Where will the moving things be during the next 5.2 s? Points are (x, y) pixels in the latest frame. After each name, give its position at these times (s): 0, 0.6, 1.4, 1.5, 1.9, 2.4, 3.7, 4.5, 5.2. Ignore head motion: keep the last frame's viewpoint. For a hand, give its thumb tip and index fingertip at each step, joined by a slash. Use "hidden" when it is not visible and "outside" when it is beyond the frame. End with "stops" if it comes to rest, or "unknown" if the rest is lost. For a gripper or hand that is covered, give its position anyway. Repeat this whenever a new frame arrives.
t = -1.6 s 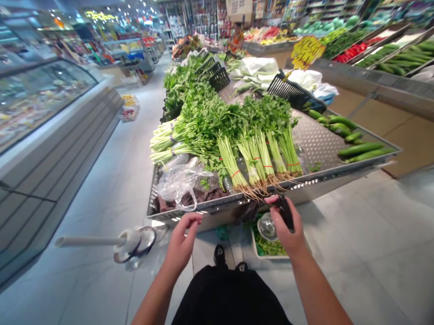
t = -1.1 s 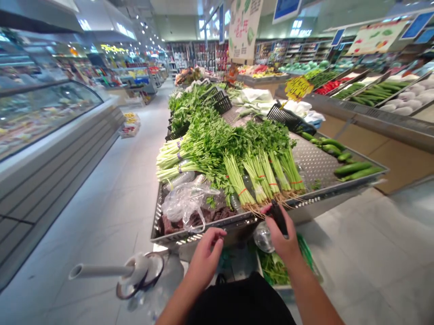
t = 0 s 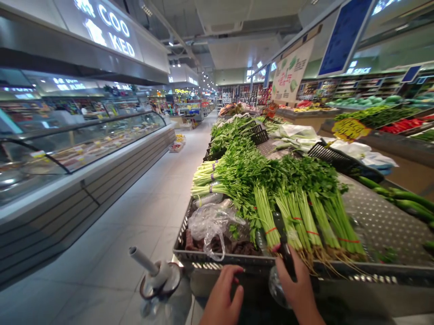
clear spray bottle with black trigger head: (281, 278) (338, 282) (328, 286) (330, 286) (340, 287) (343, 282) (339, 291) (355, 294) (360, 297)
left hand: (239, 290)/(243, 272) (268, 274)/(264, 266) (284, 276)/(277, 270) (285, 275)/(277, 270) (290, 277)/(283, 270) (285, 280)/(280, 272) (284, 283)/(282, 275) (272, 270)/(272, 258) (267, 257)/(260, 259)
right hand: (277, 255)/(274, 250) (329, 258)/(323, 250) (316, 264)/(308, 255) (318, 263)/(310, 257) (327, 264)/(320, 259) (333, 262)/(326, 254) (330, 275)/(322, 267) (345, 272)/(335, 262) (346, 272)/(339, 268)

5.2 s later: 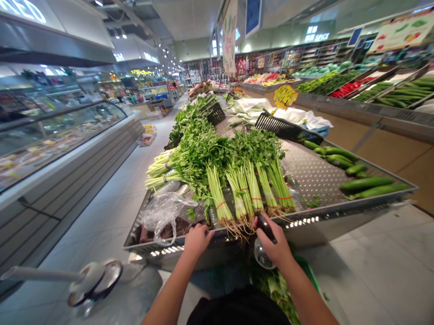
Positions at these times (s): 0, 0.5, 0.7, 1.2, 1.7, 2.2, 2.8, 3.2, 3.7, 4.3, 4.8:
clear spray bottle with black trigger head: (264, 245) (257, 245) (268, 242) (257, 251) (264, 250) (263, 249) (256, 251) (273, 244) (272, 244) (266, 249) (278, 248)
right hand: (258, 228)/(254, 226) (252, 231)/(247, 225) (263, 224)/(260, 222) (252, 236)/(247, 232) (258, 233)/(255, 231) (258, 232)/(255, 230) (251, 235)/(246, 231) (268, 228)/(265, 224) (269, 229)/(265, 223) (261, 234)/(257, 229) (276, 230)/(274, 223)

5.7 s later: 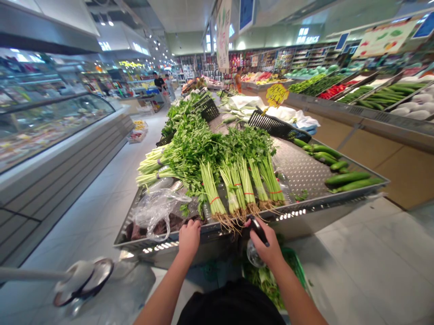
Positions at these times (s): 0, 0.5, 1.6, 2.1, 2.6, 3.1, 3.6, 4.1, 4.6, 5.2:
clear spray bottle with black trigger head: (256, 246) (271, 241) (267, 249) (257, 256) (254, 259) (263, 255) (253, 258) (269, 248) (251, 258) (266, 247)
right hand: (252, 231)/(247, 228) (268, 226)/(265, 221) (263, 232)/(259, 229) (248, 240)/(245, 239) (247, 244)/(244, 243) (257, 235)/(255, 235) (245, 244)/(241, 244) (264, 229)/(263, 228) (244, 243)/(240, 243) (262, 228)/(260, 227)

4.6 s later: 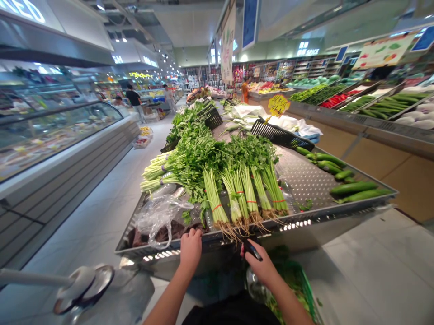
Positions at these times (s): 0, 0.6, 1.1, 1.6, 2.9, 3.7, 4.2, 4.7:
clear spray bottle with black trigger head: (254, 270) (269, 258) (259, 256) (240, 257) (181, 251) (166, 272) (185, 263) (242, 265)
left hand: (199, 237)/(201, 235) (198, 237)/(202, 235) (197, 240)/(202, 236) (202, 248)/(201, 233) (145, 270)/(154, 252) (142, 290)/(154, 271) (146, 283)/(157, 268) (186, 268)/(194, 258)
right hand: (246, 253)/(243, 253) (265, 238)/(263, 238) (253, 235)/(252, 234) (231, 241)/(228, 239) (178, 232)/(183, 226) (164, 252)/(173, 239) (184, 241)/(192, 234) (244, 240)/(249, 238)

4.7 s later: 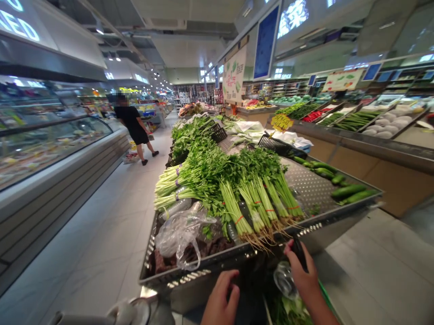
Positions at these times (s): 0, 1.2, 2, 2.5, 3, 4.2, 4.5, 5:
clear spray bottle with black trigger head: (290, 273) hidden outside outside outside outside outside outside
left hand: (237, 284)/(239, 273) (264, 302)/(260, 277) outside outside outside outside outside outside/(250, 324)

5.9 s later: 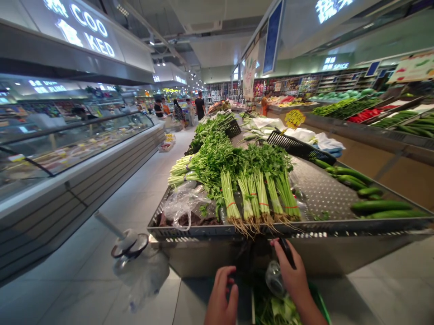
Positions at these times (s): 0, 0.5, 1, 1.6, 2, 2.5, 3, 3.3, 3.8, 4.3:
clear spray bottle with black trigger head: (278, 271) (275, 265) (277, 269) (280, 271) (276, 281) (281, 292) (295, 274) (291, 273) (282, 269) (295, 272)
left hand: (236, 282)/(236, 270) (233, 279)/(234, 265) (236, 280)/(235, 266) (238, 287)/(238, 271) (243, 293)/(243, 277) (249, 290)/(251, 280) (249, 289)/(251, 280) (250, 288)/(252, 279) (249, 283)/(250, 275) (246, 285)/(250, 277)
right hand: (274, 242)/(272, 240) (272, 238)/(269, 238) (271, 240)/(268, 241) (275, 242)/(272, 242) (272, 250)/(268, 250) (277, 261)/(271, 257) (296, 253)/(289, 249) (295, 250)/(288, 247) (283, 254)/(278, 247) (299, 248)/(290, 246)

